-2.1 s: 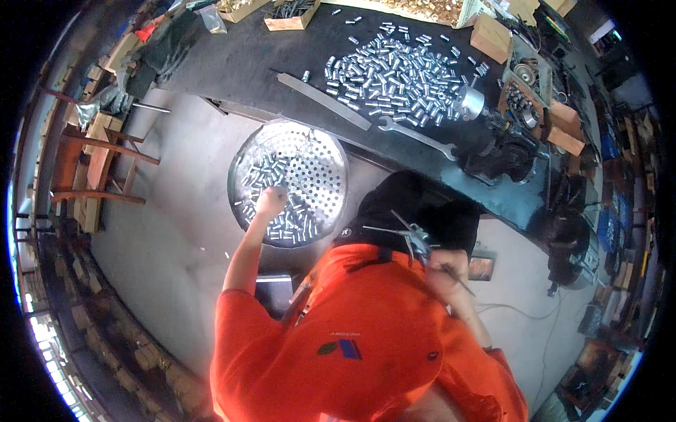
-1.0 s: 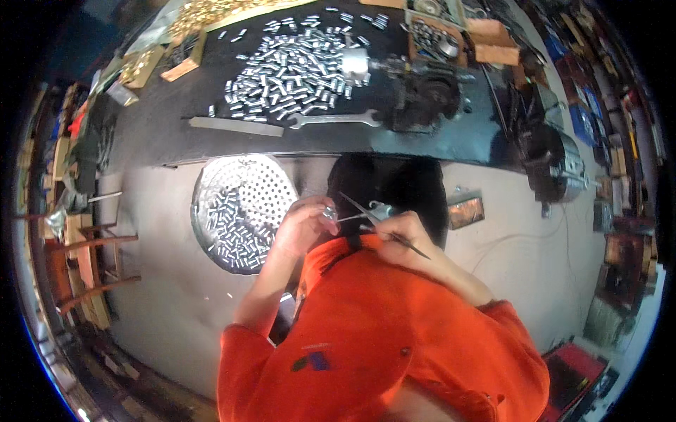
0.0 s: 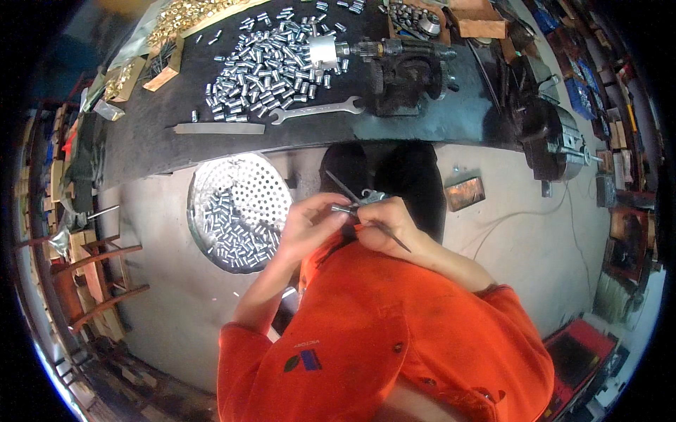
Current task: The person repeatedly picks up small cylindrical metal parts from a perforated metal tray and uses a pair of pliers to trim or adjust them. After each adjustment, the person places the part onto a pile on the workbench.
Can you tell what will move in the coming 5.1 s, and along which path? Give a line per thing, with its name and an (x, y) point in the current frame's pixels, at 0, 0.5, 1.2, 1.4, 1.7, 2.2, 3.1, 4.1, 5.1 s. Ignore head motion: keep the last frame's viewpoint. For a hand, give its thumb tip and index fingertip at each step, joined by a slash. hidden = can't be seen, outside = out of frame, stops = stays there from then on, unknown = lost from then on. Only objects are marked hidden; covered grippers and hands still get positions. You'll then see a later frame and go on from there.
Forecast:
thin metal hand file: (368, 211) (372, 237) (366, 217) (384, 204) (396, 206) (390, 214) (370, 214) (356, 208) (374, 233)
short metal gauge plug: (354, 212) (348, 243) hidden hidden hidden hidden (352, 218) hidden (355, 245)
small cylindrical metal socket: (340, 209) (301, 194) (333, 204) (306, 169) (250, 75) hidden hidden hidden hidden
small cylindrical metal socket: hidden hidden hidden hidden hidden hidden (304, 203) (339, 214) (299, 192)
left hand: (343, 216)/(344, 202) (303, 198)/(303, 187) (336, 206)/(336, 192) (305, 170)/(306, 161) (256, 84)/(253, 70) (247, 212)/(248, 214) (303, 209)/(305, 199) (335, 216)/(341, 208) (299, 197)/(299, 184)
right hand: (365, 229)/(378, 229) (374, 258)/(391, 247) (350, 226)/(366, 224) (389, 223)/(404, 227) (400, 224)/(411, 230) (394, 231)/(406, 232) (370, 232)/(385, 231) (361, 233)/(370, 231) (379, 258)/(396, 249)

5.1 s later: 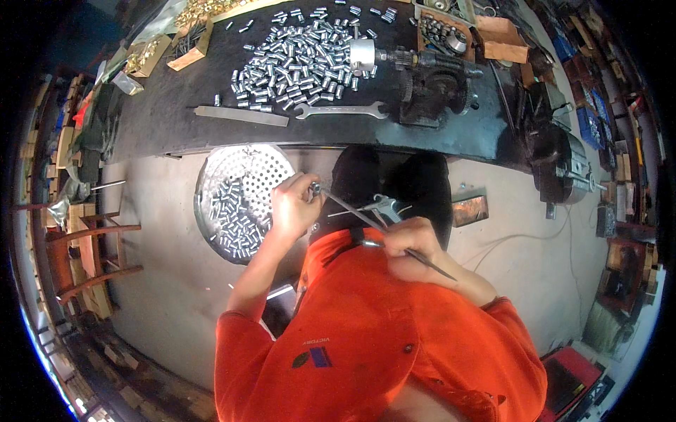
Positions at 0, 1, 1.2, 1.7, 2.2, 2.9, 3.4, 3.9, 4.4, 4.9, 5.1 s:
thin metal hand file: (389, 234) (402, 209) (398, 210) (384, 214) (386, 216) (383, 215) (377, 212) (382, 209) (381, 205) (400, 208) (378, 198)
short metal gauge plug: (370, 244) hidden hidden hidden hidden (365, 218) (361, 217) (367, 216) (369, 216) hidden hidden
small cylindrical metal socket: (315, 188) (293, 80) hidden hidden hidden hidden hidden hidden hidden hidden hidden
small cylindrical metal socket: hidden hidden hidden hidden hidden (336, 213) (346, 215) (348, 209) (360, 212) stops
left hand: (314, 193)/(316, 180) (296, 86)/(296, 75) (276, 68)/(270, 54) (241, 213)/(239, 205) (251, 211)/(245, 210) (321, 206)/(338, 205) (336, 208)/(349, 211) (346, 211)/(351, 202) (358, 211)/(362, 209) (359, 209)/(362, 200) (358, 208)/(361, 202)
right hand: (391, 258)/(409, 252) (405, 229)/(417, 233) (400, 226)/(410, 234) (387, 231)/(399, 235) (387, 230)/(397, 234) (382, 233)/(396, 233) (377, 238)/(387, 234) (383, 236)/(392, 233) (382, 229)/(384, 229) (379, 219)/(392, 229) (374, 223)/(382, 226)

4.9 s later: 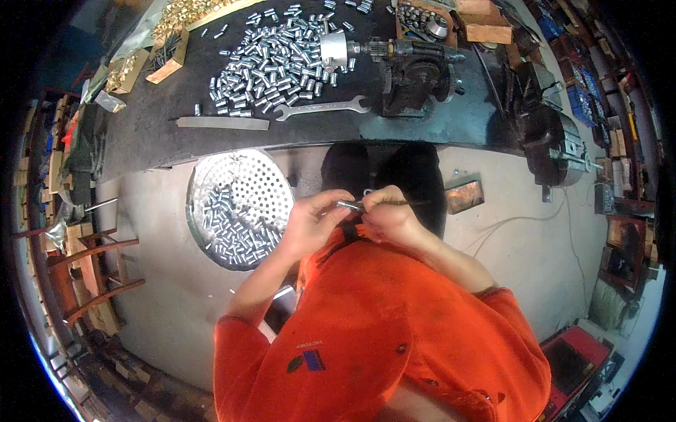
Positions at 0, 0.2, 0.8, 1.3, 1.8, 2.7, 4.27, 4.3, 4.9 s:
thin metal hand file: (389, 204) (365, 196) (396, 198) (377, 232) (375, 216) (385, 216) (366, 208) stops
short metal gauge plug: hidden hidden hidden (359, 242) hidden hidden (347, 211) stops
small cylindrical metal socket: (346, 205) (349, 206) (314, 185) (306, 190) (340, 197) hidden hidden hidden hidden
small cylindrical metal socket: hidden hidden hidden hidden hidden hidden (319, 208) (321, 209) (334, 208)
left hand: (346, 208)/(350, 199) (345, 207)/(349, 200) (318, 191)/(319, 182) (306, 194)/(305, 184) (332, 198)/(333, 182) (230, 206)/(229, 195) (306, 198)/(324, 206) (309, 199)/(325, 207) (336, 211)/(341, 200)
right hand: (369, 217)/(382, 226) (363, 221)/(372, 224) (393, 217)/(410, 221) (379, 256)/(396, 248) (360, 225)/(376, 223) (390, 232)/(401, 234) (367, 232)/(379, 227) (366, 233)/(378, 228) (359, 230)/(374, 226)

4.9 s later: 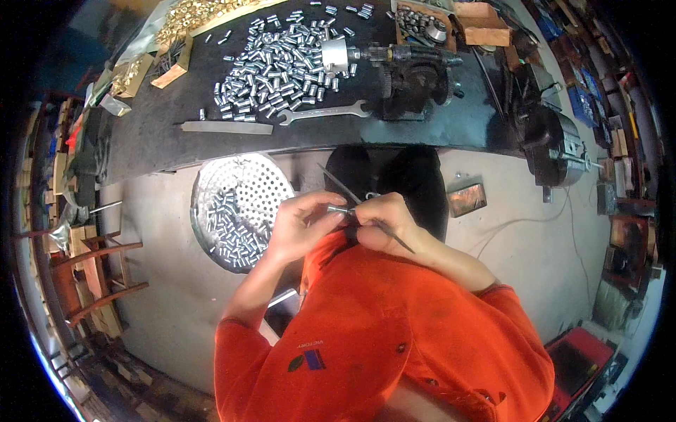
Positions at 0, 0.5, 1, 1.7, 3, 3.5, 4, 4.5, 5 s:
thin metal hand file: (365, 208) (387, 211) (375, 232) (386, 208) (376, 222) (379, 225) (375, 224) (378, 219) (372, 215)
short metal gauge plug: (352, 212) (352, 226) (352, 239) hidden hidden hidden hidden (360, 223) (353, 220)
small cylindrical metal socket: (337, 210) (310, 193) (310, 198) (260, 66) hidden hidden hidden hidden hidden
small cylindrical metal socket: hidden hidden hidden hidden hidden hidden (272, 208) (332, 226) (335, 218)
left hand: (339, 213)/(343, 202) (317, 196)/(318, 185) (311, 202)/(310, 190) (269, 73)/(266, 61) (241, 228)/(240, 224) (245, 227)/(243, 222) (283, 208)/(281, 209) (323, 220)/(335, 220) (323, 207)/(336, 214)
right hand: (361, 231)/(376, 228) (383, 230)/(399, 230) (372, 255)/(388, 247) (390, 231)/(406, 231) (381, 241)/(393, 242) (380, 244)/(393, 244) (377, 241)/(390, 240) (377, 239)/(393, 237) (372, 241)/(386, 235)

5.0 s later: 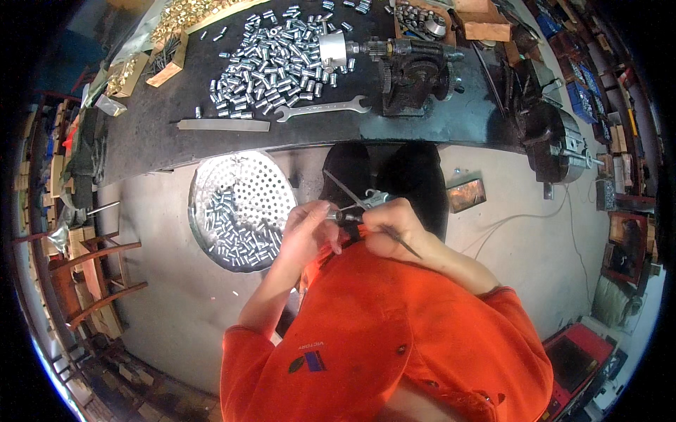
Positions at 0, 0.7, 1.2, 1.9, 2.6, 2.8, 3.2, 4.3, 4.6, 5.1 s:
thin metal hand file: (372, 213) (369, 214) (380, 237) (369, 232) (389, 217) (391, 216) (379, 220) (374, 220) (377, 216) (372, 210)
short metal gauge plug: (353, 218) (358, 234) (362, 246) hidden hidden hidden hidden (358, 227) (356, 220) (360, 217)
small cylindrical metal socket: (334, 216) (343, 213) (311, 197) (340, 212) (250, 49) hidden hidden hidden hidden hidden
small cylindrical metal socket: hidden hidden hidden hidden hidden hidden hidden (315, 212) (338, 213) (346, 214)
left hand: (322, 205)/(335, 212) (349, 221)/(351, 207) (311, 200)/(309, 189) (333, 216)/(338, 202) (261, 64)/(254, 50) (248, 109)/(239, 99) (233, 219)/(233, 215) (301, 206)/(313, 202) (321, 199)/(342, 213) (346, 219)/(350, 208)
right hand: (372, 239)/(386, 233) (366, 233)/(377, 232) (383, 260)/(401, 251) (356, 237)/(367, 236) (390, 236)/(407, 236) (394, 239)/(411, 238) (386, 243)/(399, 240) (380, 240)/(393, 240) (378, 239)/(394, 234) (370, 237)/(380, 233)

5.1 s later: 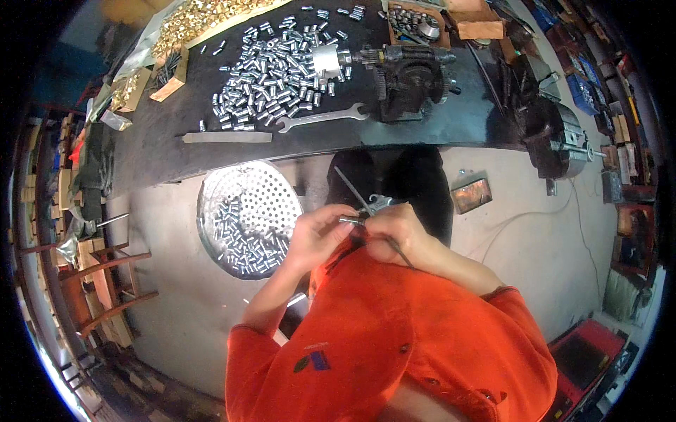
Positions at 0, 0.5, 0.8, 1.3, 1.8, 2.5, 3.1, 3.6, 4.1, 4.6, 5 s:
thin metal hand file: (374, 215) (392, 215) (393, 237) (370, 228) (390, 219) (380, 224) (382, 226) (383, 225) (381, 227) (381, 215) (377, 215)
short metal gauge plug: (362, 223) (370, 238) (375, 247) hidden hidden hidden hidden hidden hidden (361, 220) (359, 219)
small cylindrical metal socket: (349, 219) (342, 210) (318, 197) (342, 215) (268, 88) hidden hidden hidden hidden hidden hidden
small cylindrical metal socket: hidden hidden hidden hidden hidden hidden hidden hidden (254, 211) (336, 214) (341, 218)
left hand: (349, 225)/(352, 213) (346, 215)/(345, 204) (320, 201)/(321, 191) (336, 212)/(342, 200) (275, 93)/(271, 81) (236, 225)/(235, 218) (242, 217)/(234, 216) (245, 218)/(239, 219) (259, 215)/(255, 209) (323, 205)/(337, 206) (328, 206)/(343, 211)
right hand: (372, 242)/(382, 237) (387, 233)/(402, 232) (396, 260)/(415, 250) (359, 236)/(373, 233) (391, 235)/(406, 238) (390, 242)/(400, 245) (390, 243)/(399, 245) (389, 242)/(399, 244) (385, 241)/(396, 243) (381, 237)/(397, 232) (377, 239)/(389, 232)

